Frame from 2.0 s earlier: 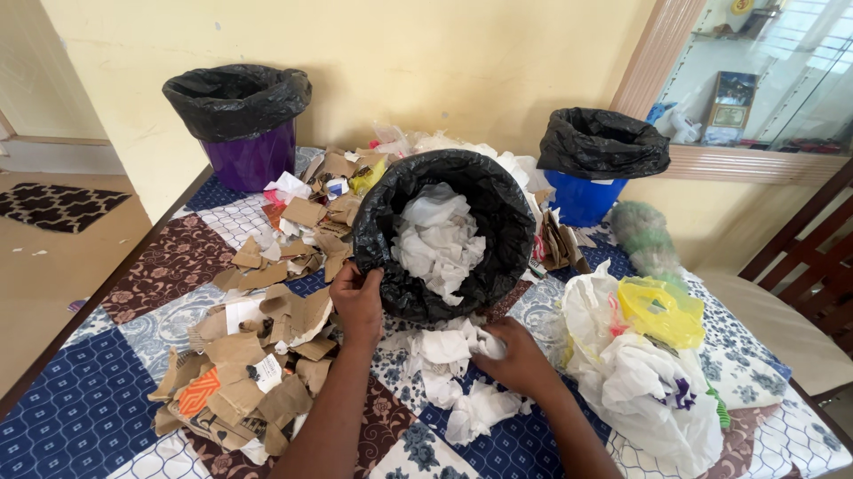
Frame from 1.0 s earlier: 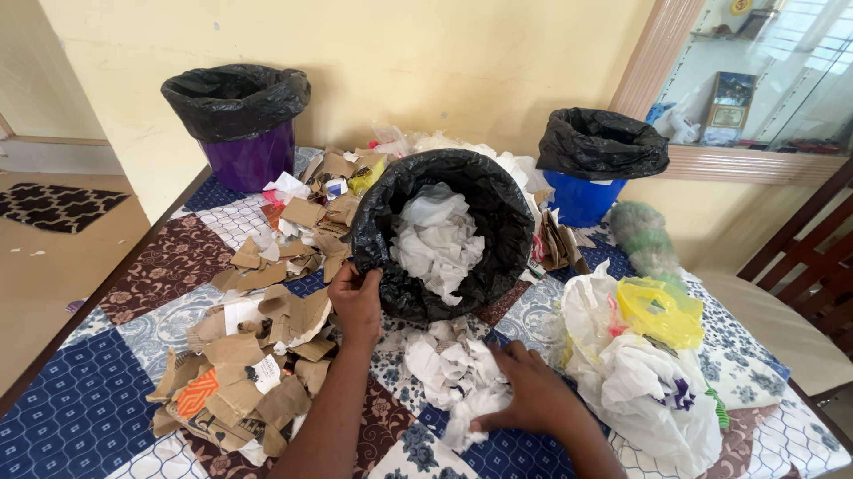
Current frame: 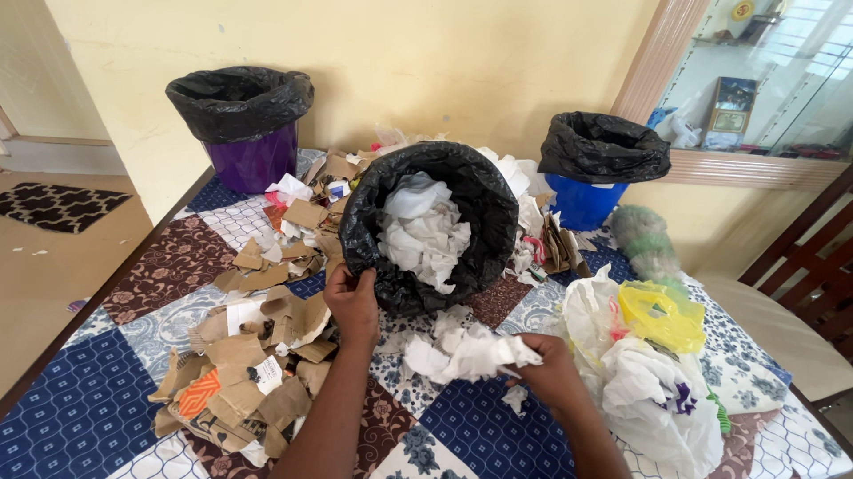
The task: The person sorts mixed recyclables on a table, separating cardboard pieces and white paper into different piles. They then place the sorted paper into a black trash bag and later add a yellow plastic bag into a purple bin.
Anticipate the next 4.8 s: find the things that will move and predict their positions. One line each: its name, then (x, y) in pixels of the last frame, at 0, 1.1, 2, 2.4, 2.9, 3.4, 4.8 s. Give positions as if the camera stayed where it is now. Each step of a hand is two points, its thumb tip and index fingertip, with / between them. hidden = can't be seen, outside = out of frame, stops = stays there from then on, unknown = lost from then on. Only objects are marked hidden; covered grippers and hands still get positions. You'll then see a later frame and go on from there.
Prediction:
green bin with black liner: (429, 228) (445, 235) (456, 243) stops
large bunch of white tissue paper: (471, 354) (461, 256) (448, 247) (442, 246) (443, 251) (442, 251) hidden
crumpled white paper with printed scrap: hidden (441, 367) (441, 367) (441, 367) (441, 367) (441, 367) (460, 354)
right hand: (503, 362)/(498, 350) (484, 266)/(479, 261) (426, 278)/(443, 251) (437, 281)/(435, 249) (458, 297)/(462, 279) (457, 282)/(459, 274) (382, 392)/(380, 364)

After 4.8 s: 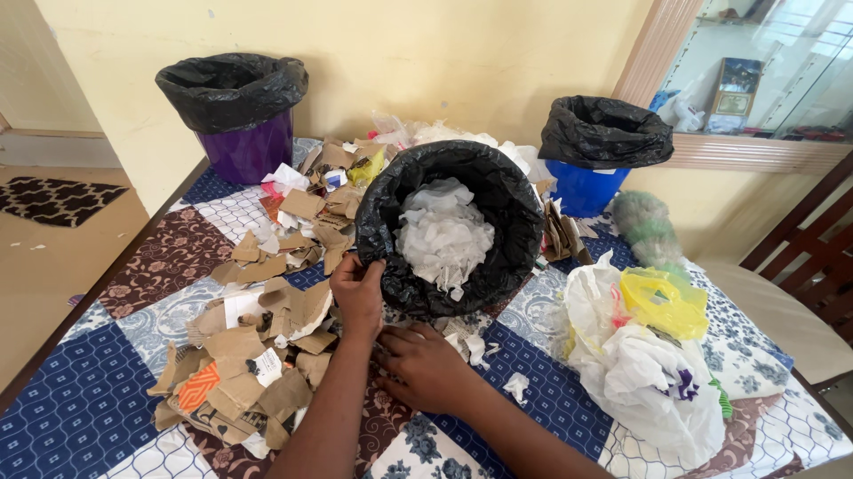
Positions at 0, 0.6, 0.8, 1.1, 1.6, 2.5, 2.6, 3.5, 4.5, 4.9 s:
green bin with black liner: (449, 229) (436, 218) (430, 213) (431, 213) (431, 213) (433, 217) (434, 218) (436, 219) (442, 222) (443, 224)
crumpled white paper with printed scrap: (460, 343) (484, 335) (466, 344) (472, 355) (467, 379) (477, 378) (477, 378) (467, 382) (471, 390) (463, 384)
right hand: (383, 382)/(380, 355) (437, 358)/(433, 353) (464, 330)/(467, 323) (473, 302)/(471, 294) (455, 342)/(426, 338) (507, 341)/(506, 322) (528, 342)/(526, 328) (479, 342)/(461, 341) (504, 397)/(504, 361) (486, 408)/(484, 398)

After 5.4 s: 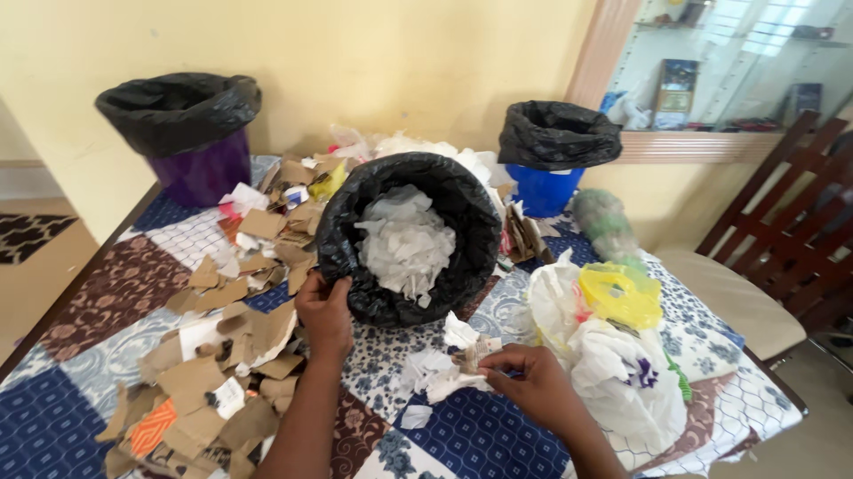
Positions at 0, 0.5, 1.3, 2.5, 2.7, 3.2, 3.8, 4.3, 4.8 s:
green bin with black liner: (408, 239) (417, 242) (498, 216) (496, 239) stops
crumpled white paper with printed scrap: (464, 359) (486, 338) (550, 218) (533, 217) (532, 218) hidden hidden hidden hidden
small white tissue wad: (424, 371) (424, 371) (424, 371) (424, 371) (424, 371) (423, 376) (448, 363) (518, 270) (507, 199)
left hand: (347, 277)/(342, 283) (358, 277)/(352, 283) (428, 243)/(421, 251) (432, 263)/(426, 269) stops
right hand: (485, 375)/(480, 370) (500, 368)/(499, 364) (558, 244)/(560, 239) (550, 244)/(531, 224) (553, 244)/(537, 226) (453, 414)/(445, 363) (488, 380)/(477, 375) (541, 271)/(542, 268) (520, 217)/(521, 195)

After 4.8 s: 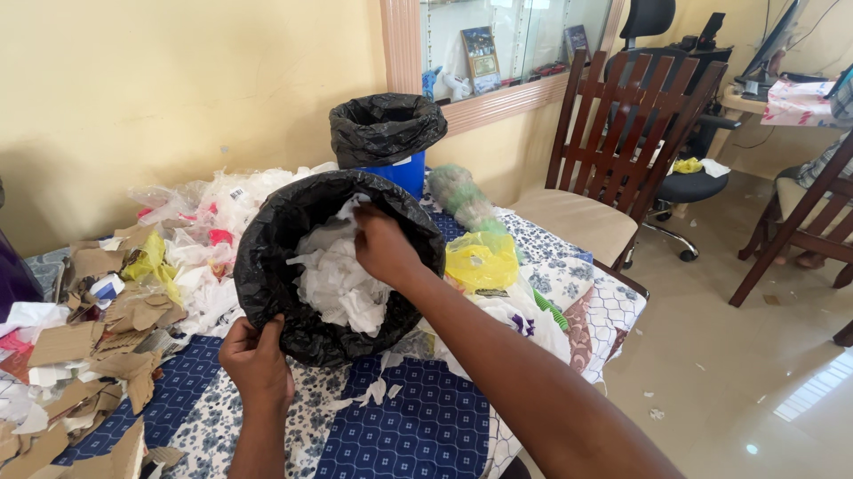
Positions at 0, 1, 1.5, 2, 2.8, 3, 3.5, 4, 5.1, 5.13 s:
small white paper scraps: (376, 392) (376, 392) (365, 388) (354, 384) (399, 382) (396, 379) (364, 381) (378, 385) (392, 295) (392, 290)
right hand: (358, 230)/(351, 207) (313, 302)/(323, 302) (342, 462)/(335, 445) (360, 407)/(356, 373) (400, 401)/(402, 368) (403, 380)/(401, 375) (376, 397)/(367, 392) (407, 391)/(389, 385) (395, 305)/(384, 291) (392, 300)/(383, 288)

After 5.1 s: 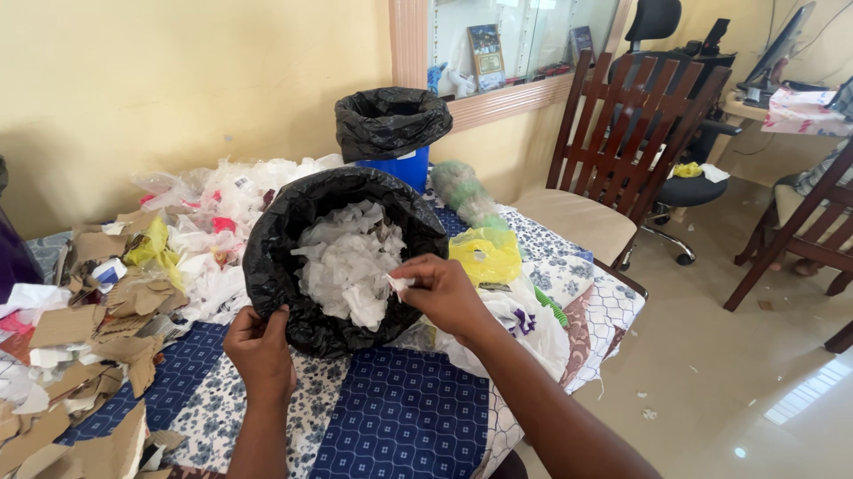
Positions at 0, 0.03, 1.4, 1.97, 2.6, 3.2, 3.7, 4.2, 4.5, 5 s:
green bin with black liner: (345, 261) (345, 261) (346, 262) (348, 262) (347, 257) (352, 254) (336, 247) (317, 247) (273, 253) (203, 266)
small white paper scraps: (399, 283) (398, 279) (349, 203) hidden hidden hidden hidden hidden hidden hidden
left hand: (283, 307)/(278, 313) (283, 307)/(278, 313) (285, 306)/(280, 313) (285, 305)/(280, 312) (283, 302)/(279, 311) (284, 300)/(280, 310) (276, 298)/(270, 308) (245, 299)/(241, 313) (193, 309)/(189, 327) (84, 317)/(71, 331)
right hand: (400, 294)/(390, 280) (397, 289)/(389, 277) (370, 237)/(351, 211) (332, 280)/(339, 234) (342, 269)/(341, 226) (341, 238)/(367, 206) (364, 316)/(373, 268) (326, 285)/(315, 251) (299, 275)/(282, 251) (284, 262)/(278, 251)

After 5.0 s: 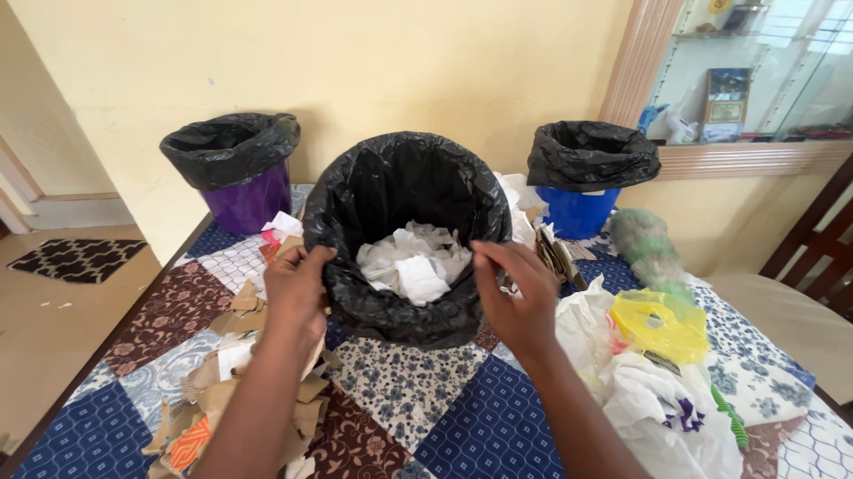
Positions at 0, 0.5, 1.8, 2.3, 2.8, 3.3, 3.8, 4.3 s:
green bin with black liner: (407, 241) (334, 253) (129, 261) (87, 288) (78, 293) (84, 299) (60, 300) (60, 300)
left hand: (330, 251)/(321, 258) (248, 248)/(243, 252) outside outside outside outside outside (85, 313)/(0, 274)
right hand: (483, 258)/(481, 247) (460, 348)/(466, 364) (445, 359)/(458, 378) (447, 358)/(460, 378) (448, 358)/(459, 378) (409, 370)/(416, 357) (355, 306)/(361, 284) (299, 252)/(302, 216)

